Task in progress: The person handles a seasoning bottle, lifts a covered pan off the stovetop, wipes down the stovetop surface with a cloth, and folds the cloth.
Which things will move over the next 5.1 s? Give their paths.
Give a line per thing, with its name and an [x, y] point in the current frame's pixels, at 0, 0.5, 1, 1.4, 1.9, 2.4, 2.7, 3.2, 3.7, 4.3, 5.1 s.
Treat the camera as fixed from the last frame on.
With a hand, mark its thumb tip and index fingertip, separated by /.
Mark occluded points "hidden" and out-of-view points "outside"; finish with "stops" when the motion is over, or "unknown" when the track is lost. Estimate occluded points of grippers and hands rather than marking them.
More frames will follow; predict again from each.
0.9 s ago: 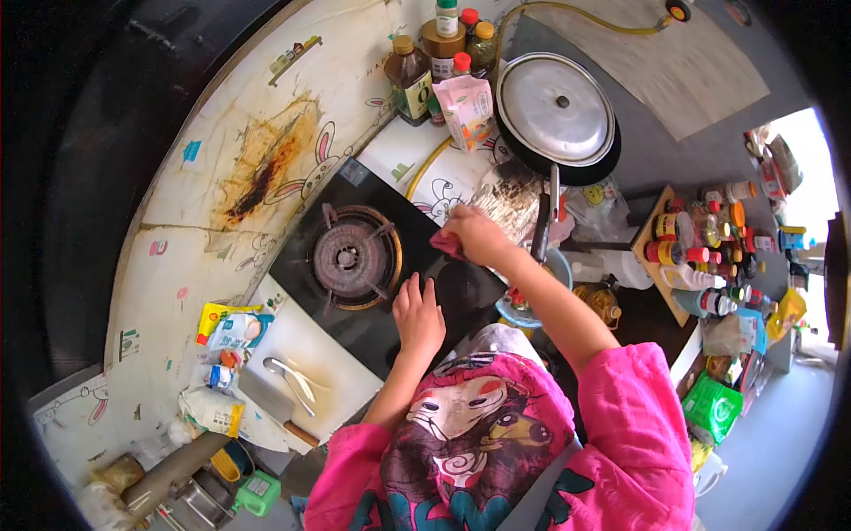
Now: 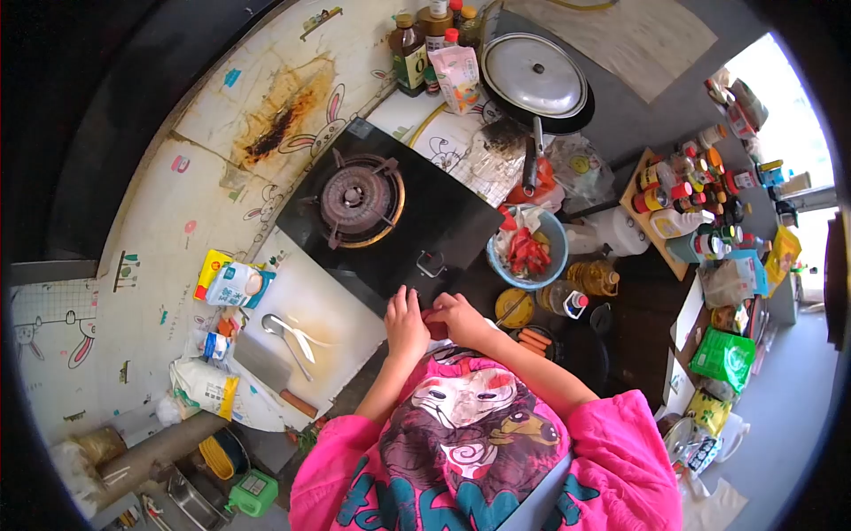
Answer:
pink cleaning cloth: [435, 325] [432, 305] [424, 313] [380, 335] [345, 317] [390, 314] [411, 307] [375, 321] [354, 350] [351, 350] [386, 366]
left hand: [418, 314]/[412, 287] [415, 331]/[403, 303] [405, 335]/[393, 307] [380, 343]/[379, 314] [359, 343]/[362, 321] [384, 344]/[393, 327] [388, 348]/[395, 332] [374, 342]/[377, 320] [366, 340]/[356, 323] [353, 348]/[353, 342] [374, 354]/[382, 337]
right hand: [445, 323]/[426, 319] [443, 312]/[430, 300] [440, 314]/[426, 293] [403, 331]/[390, 313] [375, 326]/[362, 310] [421, 317]/[405, 296] [437, 313]/[434, 289] [410, 325]/[397, 303] [370, 353]/[366, 332] [387, 325]/[391, 322] [386, 404]/[388, 383]

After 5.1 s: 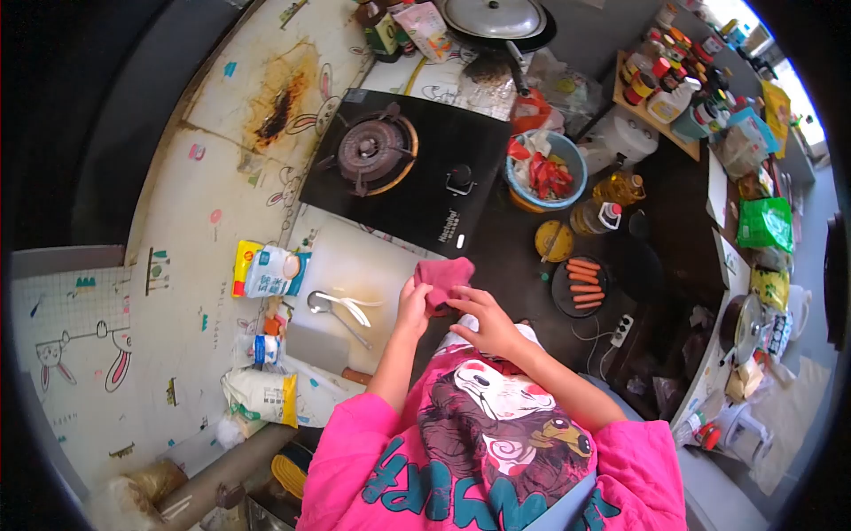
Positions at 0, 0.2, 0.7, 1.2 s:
pink cleaning cloth: [444, 279] [415, 280] [400, 270] [437, 281]
left hand: [429, 283]/[432, 265] [399, 275]/[404, 264] [380, 260]/[361, 244] [548, 282]/[556, 280]
right hand: [455, 324]/[451, 300] [459, 326]/[456, 307] [483, 322]/[481, 304] [601, 306]/[582, 297]

